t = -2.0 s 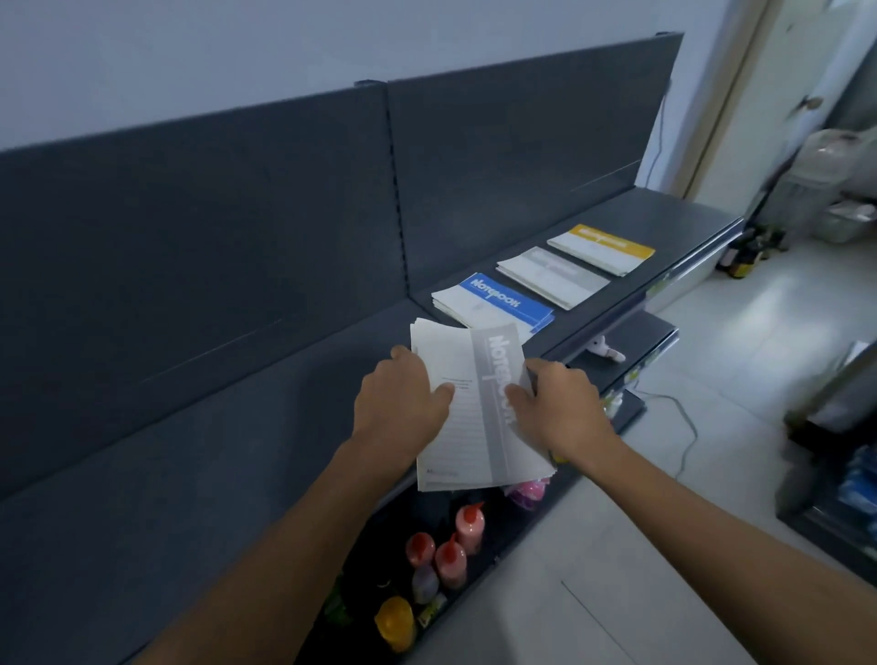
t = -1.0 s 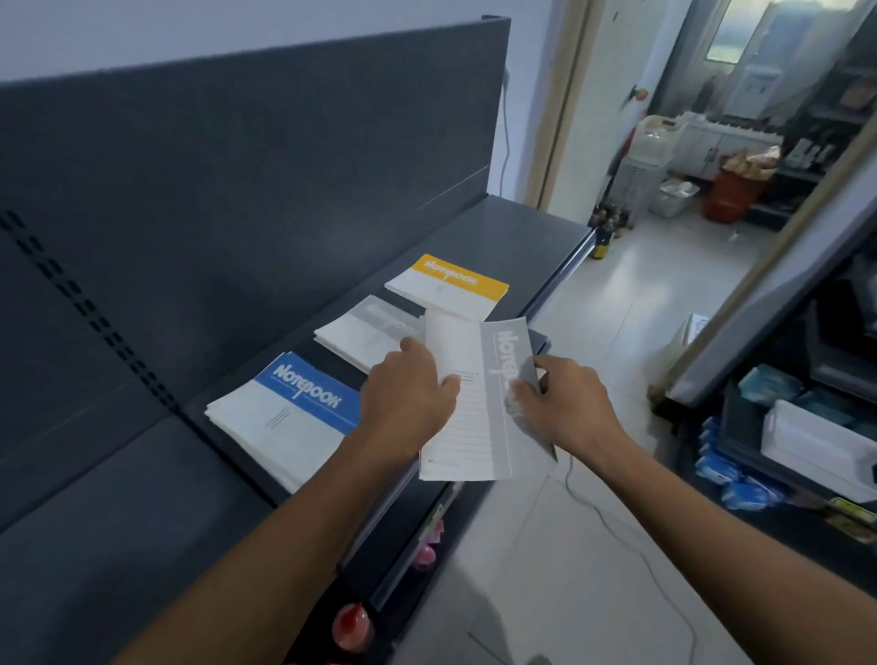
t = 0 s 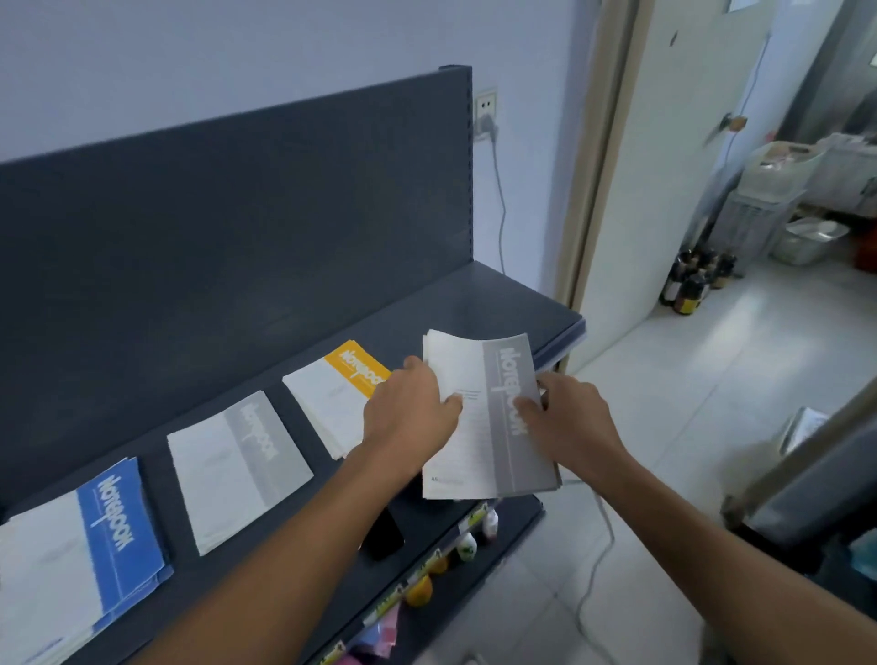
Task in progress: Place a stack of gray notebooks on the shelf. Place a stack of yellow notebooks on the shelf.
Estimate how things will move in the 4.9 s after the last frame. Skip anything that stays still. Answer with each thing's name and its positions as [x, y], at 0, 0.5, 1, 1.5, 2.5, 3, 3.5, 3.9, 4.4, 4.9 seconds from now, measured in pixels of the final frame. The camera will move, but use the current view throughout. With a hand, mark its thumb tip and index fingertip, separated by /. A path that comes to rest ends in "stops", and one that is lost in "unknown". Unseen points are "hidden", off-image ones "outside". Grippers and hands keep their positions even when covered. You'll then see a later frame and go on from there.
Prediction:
stack of gray notebooks: [484, 415] [470, 357] [450, 344] [440, 342] [434, 336] stops
left hand: [454, 388]/[418, 381] [441, 341]/[413, 338] [427, 336]/[397, 340] [418, 333]/[392, 341] [330, 360]/[309, 365] outside outside unknown
right hand: [526, 390]/[525, 384] [494, 330]/[497, 336] [469, 313]/[473, 318] [458, 315]/[469, 313] [360, 340]/[352, 332] [92, 566]/[59, 548] outside unknown

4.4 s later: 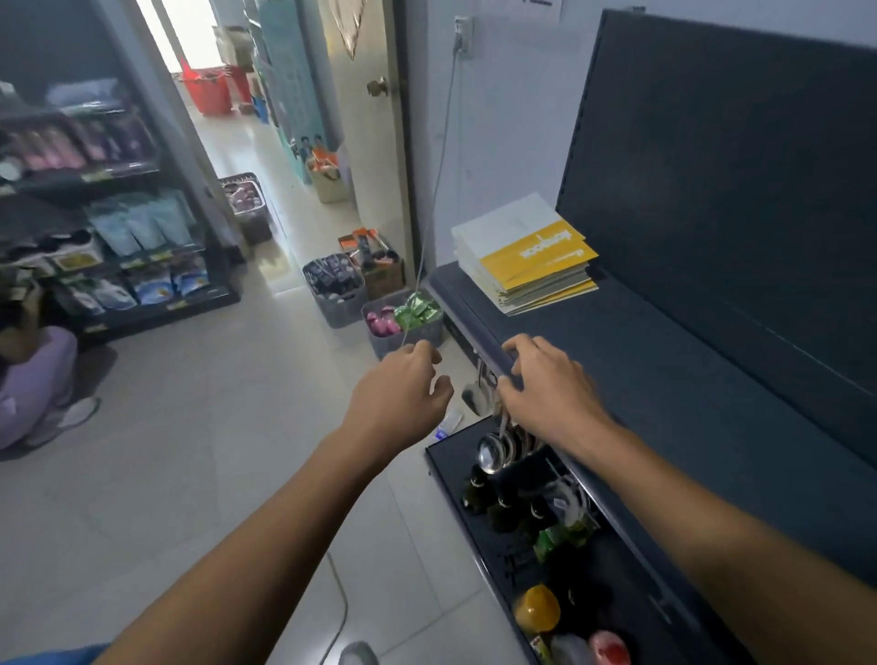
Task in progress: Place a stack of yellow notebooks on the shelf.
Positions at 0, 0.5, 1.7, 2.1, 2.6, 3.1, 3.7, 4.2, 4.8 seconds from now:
stack of yellow notebooks: [523, 243] [523, 243] [517, 242] [503, 235] [504, 227] [519, 233] [563, 313] [718, 559] outside
left hand: [446, 370]/[437, 356] [407, 279]/[409, 273] [515, 212]/[506, 206] [505, 207]/[500, 198] [507, 192]/[506, 199] [524, 209]/[524, 197] [577, 282]/[579, 260] [754, 519]/[748, 458] outside
right hand: [501, 372]/[503, 346] [456, 299]/[469, 283] [546, 251]/[554, 271] [514, 231]/[546, 253] [525, 236]/[531, 260] [538, 236]/[556, 246] [590, 316]/[611, 330] [783, 615]/outside outside

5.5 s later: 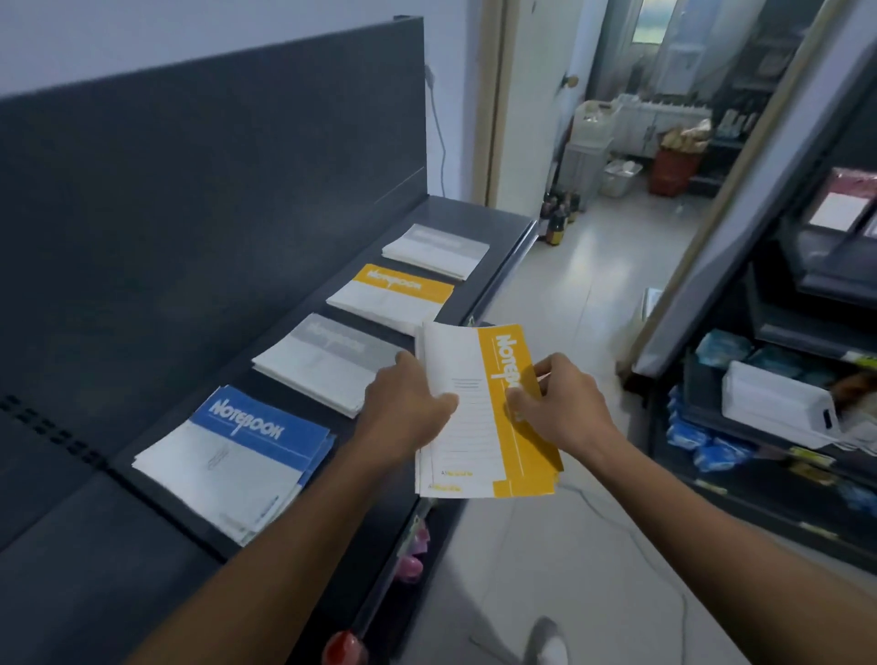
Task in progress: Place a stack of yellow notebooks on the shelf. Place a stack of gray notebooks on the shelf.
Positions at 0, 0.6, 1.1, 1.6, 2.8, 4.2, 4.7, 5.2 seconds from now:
stack of yellow notebooks: [484, 409] [569, 300] [541, 235] [506, 218] [481, 217] hidden hidden hidden
left hand: [453, 394]/[418, 374] [548, 287]/[518, 275] [524, 227]/[501, 219] [492, 212]/[468, 212] [460, 210]/[442, 213] outside unknown
right hand: [512, 384]/[533, 371] [587, 279]/[596, 274] [553, 219]/[558, 212] [513, 203]/[515, 199] [478, 201]/[473, 194] [223, 661]/outside outside unknown

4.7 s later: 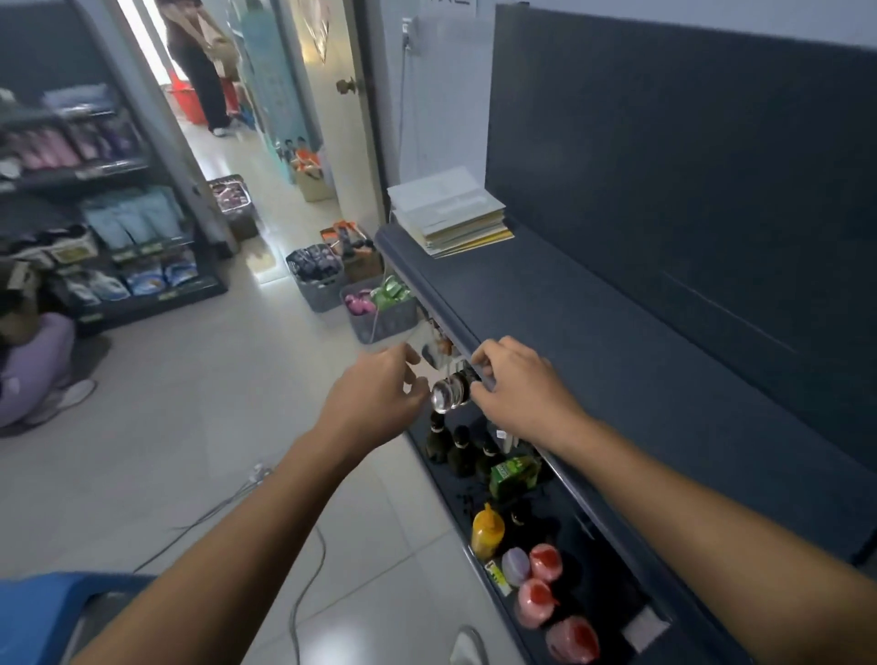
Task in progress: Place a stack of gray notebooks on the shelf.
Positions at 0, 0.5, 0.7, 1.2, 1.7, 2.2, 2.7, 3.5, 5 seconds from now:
stack of gray notebooks: [445, 200] [445, 200] [445, 200] [445, 200] [441, 202] [439, 202] [436, 200] [423, 185] [496, 339]
left hand: [423, 374]/[417, 360] [345, 272]/[346, 267] [337, 238]/[340, 237] [393, 191]/[399, 191] [435, 172]/[430, 164] [436, 175]/[430, 176] [433, 174]/[428, 173] [421, 157]/[417, 153] [518, 299]/[526, 278]
right hand: [475, 381]/[474, 367] [380, 274]/[382, 265] [374, 245]/[379, 238] [422, 215]/[428, 210] [465, 207]/[465, 212] [450, 201]/[452, 211] [446, 201]/[459, 221] [436, 194]/[444, 212] [520, 360]/[532, 376]

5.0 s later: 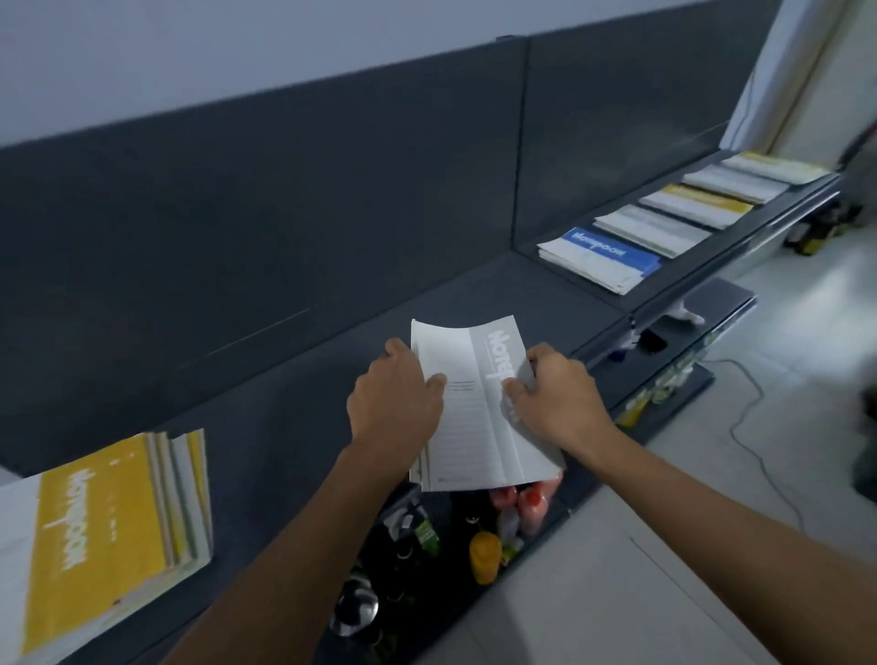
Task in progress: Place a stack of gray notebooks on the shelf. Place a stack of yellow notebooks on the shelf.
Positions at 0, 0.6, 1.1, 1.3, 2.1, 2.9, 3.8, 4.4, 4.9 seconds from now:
stack of gray notebooks: [476, 406] [667, 332] [720, 272] [740, 256] [756, 216] [668, 216] [678, 208] hidden hidden
left hand: [439, 370]/[405, 362] [636, 298]/[606, 285] [692, 245]/[667, 233] [716, 229]/[693, 217] [721, 202]/[696, 200] [639, 220]/[628, 221] [639, 221]/[622, 224] [605, 338]/[586, 349] [492, 544]/[460, 567]
right hand: [512, 377]/[525, 370] [697, 320]/[711, 316] [757, 265]/[761, 263] [776, 253]/[784, 249] [766, 207]/[761, 200] [670, 208]/[666, 205] [651, 217]/[634, 215] [604, 317]/[585, 318] [481, 480]/[457, 482]

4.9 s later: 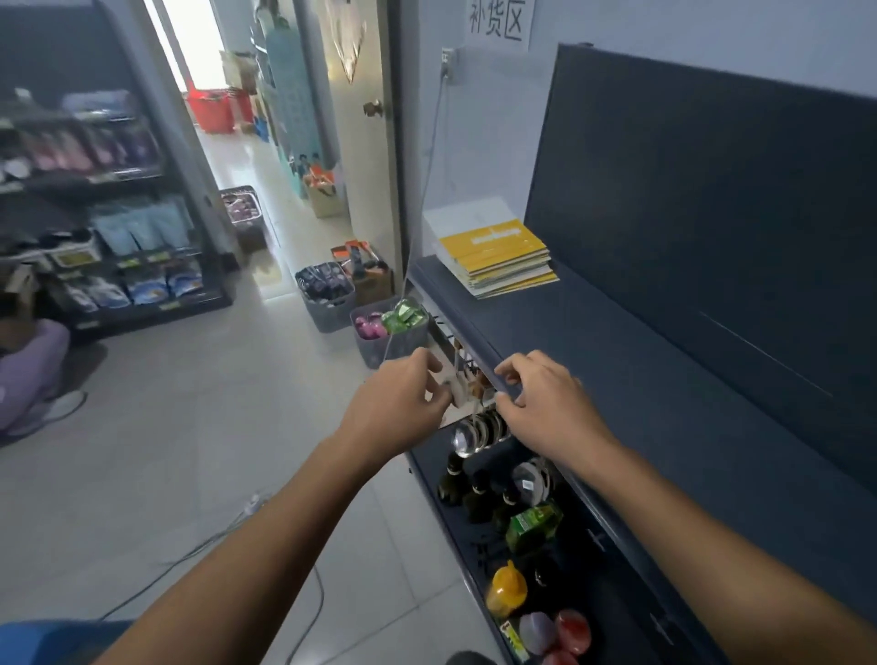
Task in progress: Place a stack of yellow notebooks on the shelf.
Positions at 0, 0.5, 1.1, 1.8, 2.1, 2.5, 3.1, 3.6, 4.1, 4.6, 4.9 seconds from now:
stack of yellow notebooks: [484, 236] [484, 236] [484, 236] [480, 239] [475, 234] [474, 233] [470, 232] [480, 222] [501, 265] [566, 366] [649, 529]
left hand: [448, 381]/[439, 367] [424, 271]/[421, 264] [476, 220]/[481, 212] [483, 220]/[477, 209] [479, 221]/[471, 207] [478, 218]/[472, 206] [471, 214]/[466, 208] [487, 204]/[486, 203] [514, 240]/[521, 226] [592, 333]/[594, 309] [690, 490]/[698, 442]
right hand: [496, 388]/[496, 374] [458, 280]/[460, 271] [504, 249]/[508, 245] [502, 251]/[501, 257] [494, 244]/[491, 250] [496, 249]/[492, 251] [494, 246]/[495, 253] [492, 215]/[511, 228] [519, 260]/[522, 274] [599, 370]/[612, 394] [699, 555]/[741, 621]

